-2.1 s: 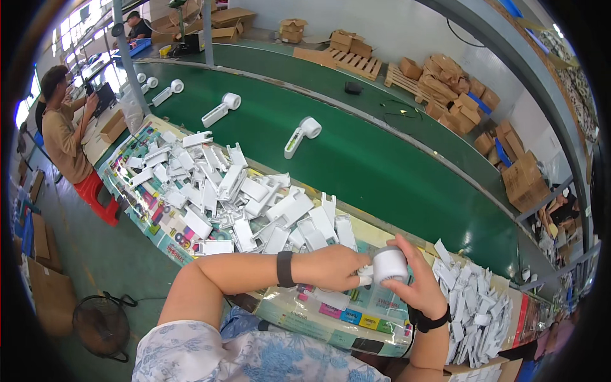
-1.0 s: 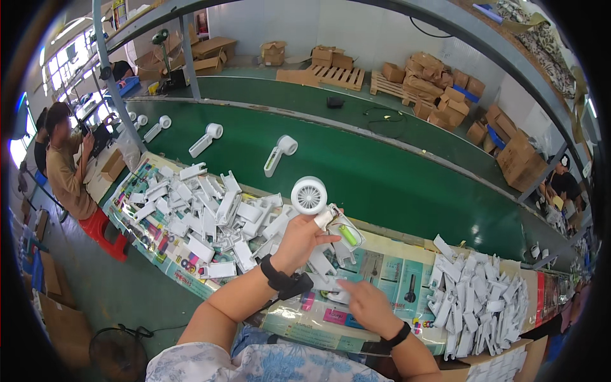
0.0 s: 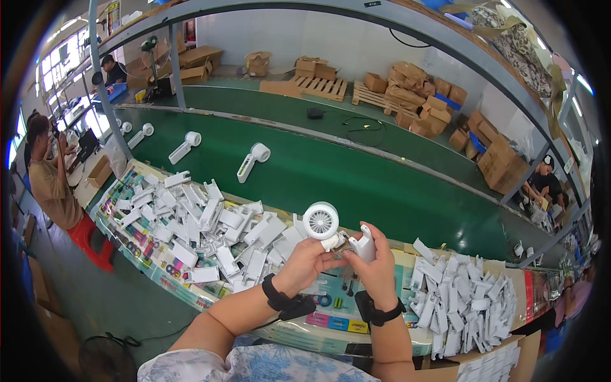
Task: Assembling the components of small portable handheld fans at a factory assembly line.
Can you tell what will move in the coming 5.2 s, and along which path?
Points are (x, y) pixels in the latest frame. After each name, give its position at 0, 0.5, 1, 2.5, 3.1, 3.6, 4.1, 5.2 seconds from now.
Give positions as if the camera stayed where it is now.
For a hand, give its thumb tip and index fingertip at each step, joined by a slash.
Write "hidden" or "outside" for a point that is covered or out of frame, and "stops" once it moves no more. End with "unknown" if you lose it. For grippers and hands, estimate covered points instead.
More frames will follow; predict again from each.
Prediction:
white handheld fan: (327, 232) (330, 235) (333, 239) (311, 237) (338, 223) (349, 219) (360, 242) (349, 264)
white plastic handle cover: (363, 246) (364, 245) (365, 243) (337, 258) (353, 246) (350, 241) hidden hidden
left hand: (330, 238)/(340, 231) (334, 243)/(344, 239) (336, 246)/(345, 239) (317, 244)/(322, 229) (331, 227)/(343, 225) (355, 237)/(352, 223) (338, 253)/(346, 241) (334, 269)/(345, 258)
right hand: (348, 255)/(364, 225) (349, 255)/(363, 229) (348, 254)/(359, 231) (348, 270)/(351, 266) (368, 252)/(351, 270) (355, 254)/(334, 268) (358, 259)/(359, 246) (351, 272)/(353, 259)

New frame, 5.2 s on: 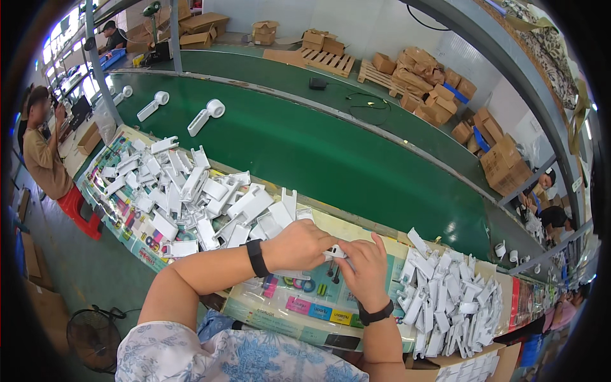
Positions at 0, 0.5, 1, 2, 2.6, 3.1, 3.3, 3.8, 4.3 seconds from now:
white handheld fan: (338, 251) (338, 241) (296, 144) (323, 144) stops
left hand: (321, 253)/(335, 242) (319, 242)/(327, 229) (287, 148)/(285, 149) (310, 340)/(325, 350) (305, 329)/(325, 341) (295, 322)/(318, 333) (291, 313)/(314, 326) (290, 307)/(303, 326) (293, 321)/(310, 335)
right hand: (340, 259)/(343, 244) (344, 249)/(349, 232) (350, 257)/(352, 247) (348, 258)/(348, 252) (348, 262)/(346, 255) stops

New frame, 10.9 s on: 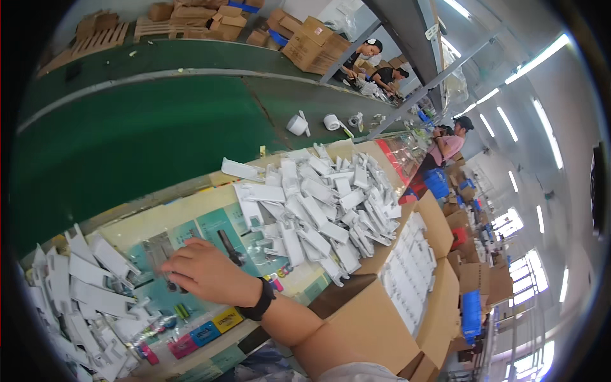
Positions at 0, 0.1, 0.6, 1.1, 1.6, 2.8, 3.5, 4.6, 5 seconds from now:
white handheld fan: (298, 124) (298, 124) (298, 124) (295, 122) (212, 142) (248, 255) (257, 262) (242, 275) (106, 228)
right hand: (174, 277)/(168, 269) (175, 278)/(169, 270) (230, 147)/(230, 146) (290, 133)/(284, 125) (246, 152)/(237, 96) (302, 233)/(297, 223) (303, 233)/(282, 240) (274, 282)/(250, 221) (286, 251)/(279, 229)

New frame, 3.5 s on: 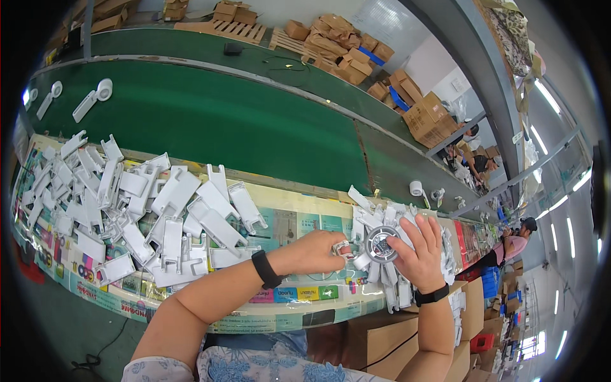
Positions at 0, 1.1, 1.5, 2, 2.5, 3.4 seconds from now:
white handheld fan: (370, 248) (371, 245) (321, 177) (306, 175) (301, 170) (297, 166)
white plastic handle cover: hidden hidden (363, 257) (340, 230) (342, 220) (315, 190)
left hand: (342, 263)/(345, 254) (348, 261)/(346, 247) (324, 182)/(336, 183) (307, 179)/(315, 170) (301, 178)/(308, 167) (293, 171)/(293, 154)
right hand: (400, 245)/(391, 241) (379, 262)/(385, 220) (365, 268)/(368, 250) (338, 225)/(346, 206) (335, 226)/(354, 199) (323, 203)/(321, 195)

